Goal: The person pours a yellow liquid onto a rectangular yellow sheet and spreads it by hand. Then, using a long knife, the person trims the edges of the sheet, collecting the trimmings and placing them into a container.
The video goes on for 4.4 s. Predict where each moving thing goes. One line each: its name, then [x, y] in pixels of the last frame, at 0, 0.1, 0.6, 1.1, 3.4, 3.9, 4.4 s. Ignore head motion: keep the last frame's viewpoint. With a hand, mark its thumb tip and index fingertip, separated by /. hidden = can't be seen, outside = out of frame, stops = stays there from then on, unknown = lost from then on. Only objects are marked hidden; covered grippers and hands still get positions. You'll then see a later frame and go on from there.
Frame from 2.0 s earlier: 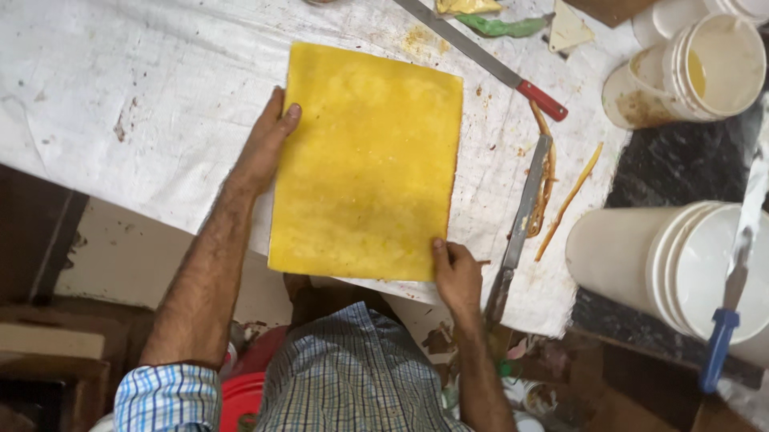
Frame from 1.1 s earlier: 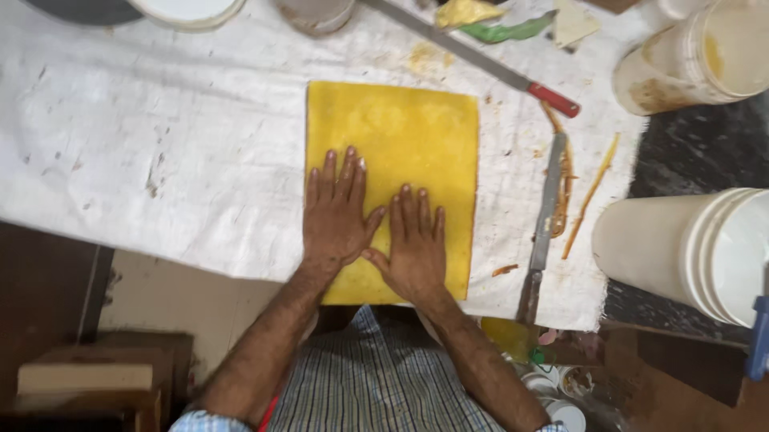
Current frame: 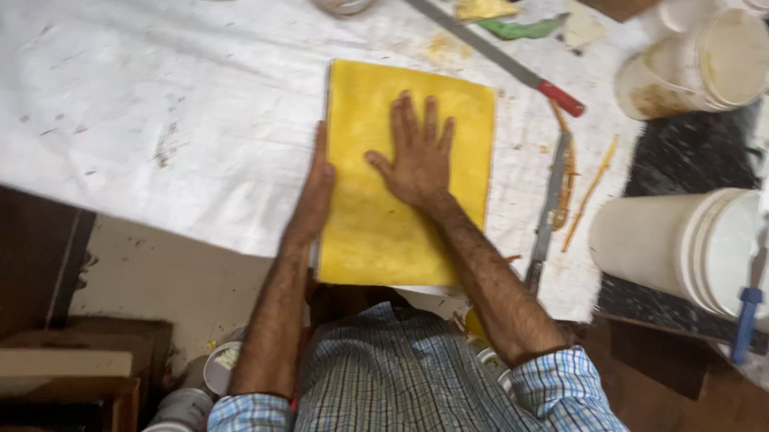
yellow rectangular sheet cake on board: [406, 174] [418, 182] [430, 191] [402, 193] stops
long knife with dark handle: [548, 214] [548, 214] [548, 214] [548, 214] [523, 200] [528, 224] [527, 218]
left hand: [328, 171]/[320, 139] [334, 164]/[336, 124] [329, 209]/[332, 160] [341, 222]/[315, 187] unknown
right hand: [383, 157]/[414, 105] [374, 158]/[402, 109] [343, 189]/[356, 142] [437, 254]/[462, 218] [507, 270]/[519, 259] [515, 271]/[527, 259] [512, 282]/[523, 270]

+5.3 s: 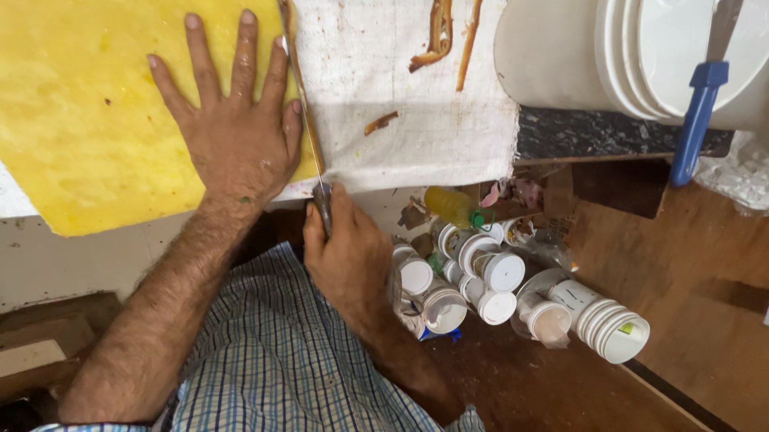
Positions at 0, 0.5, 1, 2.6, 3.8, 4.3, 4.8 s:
yellow rectangular sheet cake on board: [138, 60] [138, 60] [138, 60] [138, 60] [138, 60] [138, 60] [121, 36]
long knife with dark handle: [305, 114] [308, 123] [305, 138] [297, 40] [320, 213] [388, 83] [388, 83]
left hand: [302, 100]/[281, 43] [296, 103]/[280, 48] [295, 105]/[276, 50] outside unknown
right hand: [312, 206]/[332, 180] [314, 226]/[334, 202] [322, 223]/[339, 196] [328, 150]/[343, 119] [361, 328]/[372, 293] [340, 176]/[353, 140] outside

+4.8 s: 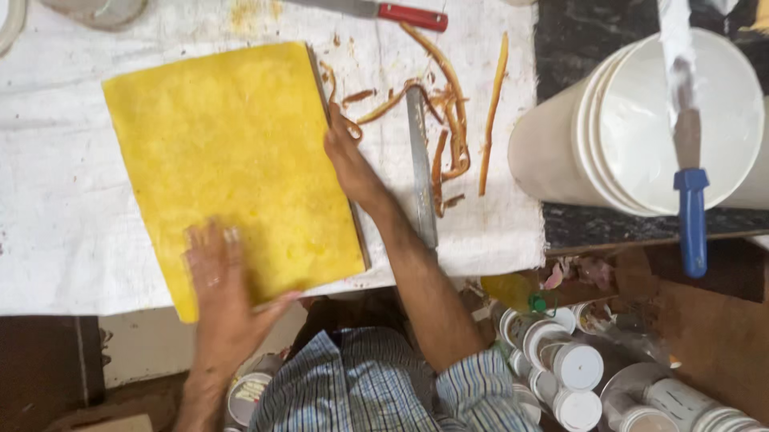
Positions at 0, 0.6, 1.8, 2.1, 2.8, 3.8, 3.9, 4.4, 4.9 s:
yellow rectangular sheet cake on board: [234, 174] [244, 195] [250, 179] [250, 179] [250, 179] [250, 179] [250, 179] [250, 179] [249, 188]
left hand: [300, 295]/[230, 223] [122, 195]/[139, 159] [134, 302]/[95, 262] [121, 305]/[69, 264] outside outside outside outside [148, 318]/[210, 304]
right hand: [327, 138]/[332, 108] [313, 111]/[318, 76] [365, 272]/[394, 230] [371, 277]/[407, 256] [426, 241]/[396, 242] outside [10, 200]/[1, 171] [207, 211]/[195, 191] [377, 250]/[376, 237]

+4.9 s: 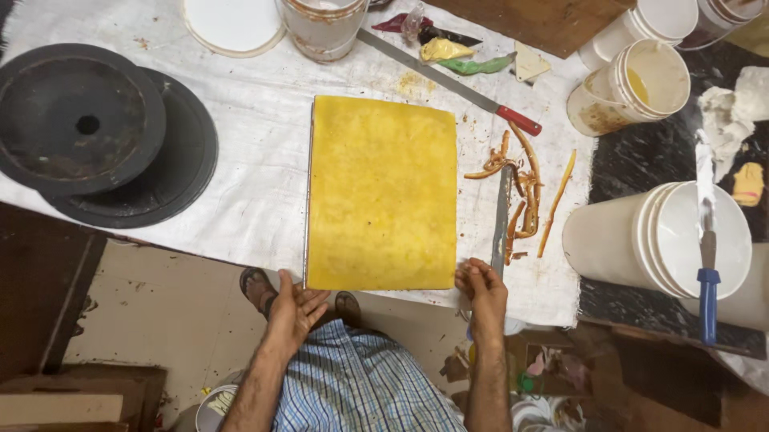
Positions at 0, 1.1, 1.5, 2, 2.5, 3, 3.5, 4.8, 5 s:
yellow rectangular sheet cake on board: [383, 194] [393, 202] [205, 141] [109, 104] [74, 112] [165, 106] stops
long knife with dark handle: [501, 234] [501, 234] [501, 234] [501, 234] [501, 234] [506, 227] [489, 204] [452, 205] [439, 223]
left hand: [282, 271]/[316, 278] [293, 229]/[321, 234] [54, 203]/[111, 201] outside/[0, 164] [71, 235]/[117, 205] [103, 251]/[153, 205] [445, 294]/[428, 296] [406, 296]/[393, 287] [375, 309]/[365, 292]
right hand: [479, 266]/[476, 258] [456, 256]/[442, 246] [295, 183]/[282, 180] [229, 157]/[218, 149] [457, 247]/[460, 236] [496, 298]/[516, 272] [465, 238]/[453, 234] [457, 201]/[452, 211] [525, 140]/[516, 144]

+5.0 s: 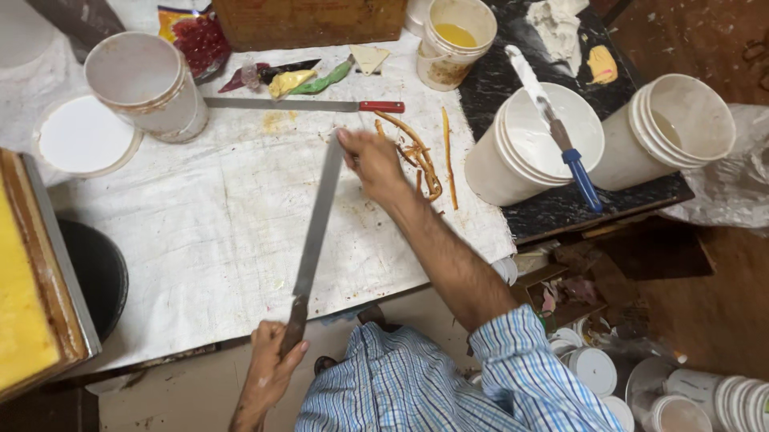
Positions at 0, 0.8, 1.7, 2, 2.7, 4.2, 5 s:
long knife with dark handle: [315, 240] [399, 198] [464, 205] [480, 178] stops
long knife with red handle: [303, 104] [303, 104] [303, 104] [303, 104] [303, 104] [370, 194] [356, 164]
stacked white buckets of cream: [537, 144] [537, 144] [557, 145] [543, 151] stops
brown cake trimmings: [418, 162] [418, 162] [418, 162] [418, 162] [418, 162] [348, 187] [327, 209]
left hand: [305, 346]/[290, 336] [396, 296]/[381, 300] [539, 141]/[523, 120] [463, 187]/[458, 172] [237, 341]/[231, 341] [264, 319]/[256, 323] [175, 411]/[171, 410]
right hand: [336, 135]/[331, 141] [400, 250]/[401, 230] [485, 238]/[494, 227] [482, 197]/[492, 185] [343, 129]/[339, 129] [410, 250]/[412, 242] [396, 209]/[392, 201]

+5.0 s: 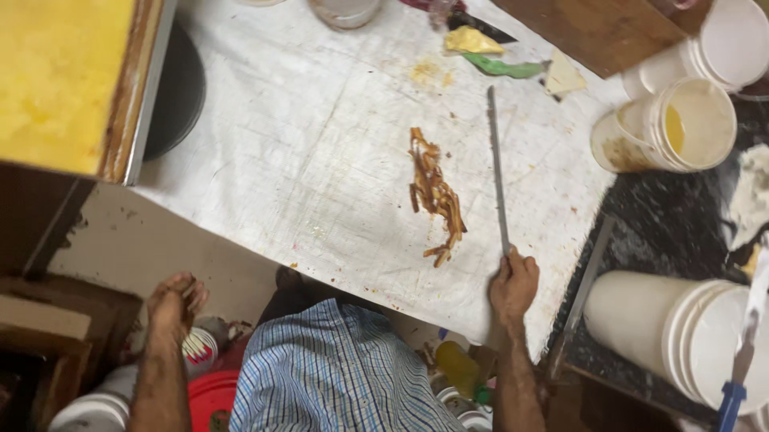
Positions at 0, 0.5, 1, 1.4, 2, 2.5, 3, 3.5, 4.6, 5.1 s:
long knife with red handle: [500, 192] [495, 215] [414, 177] [469, 185] [279, 253] [373, 256] [246, 329] [371, 388] [444, 291] [359, 293]
brown cake trimmings: [435, 194] [435, 194] [414, 186] [407, 182] [283, 248] [227, 324] stops
metal tray of cake scraps: hidden hidden hidden [136, 250] [241, 284] [249, 302] [227, 310] [189, 317] [205, 336] [221, 335]
left hand: [187, 277]/[184, 272] [154, 204]/[154, 206] [160, 198]/[165, 202] [115, 274]/[127, 277] [217, 326]/[219, 319] [225, 350]/[226, 345] [209, 370]/[216, 361] [173, 380]/[182, 382] [176, 390]/[193, 373] [200, 373]/[211, 352]
right hand: [499, 260]/[500, 248] [488, 283]/[498, 273] [418, 272]/[422, 265] [464, 256]/[471, 243] [359, 307]/[354, 297] [399, 323]/[396, 311] [347, 363]/[317, 354] [453, 414]/[425, 398] [454, 348]/[450, 339] [432, 348]/[427, 333]

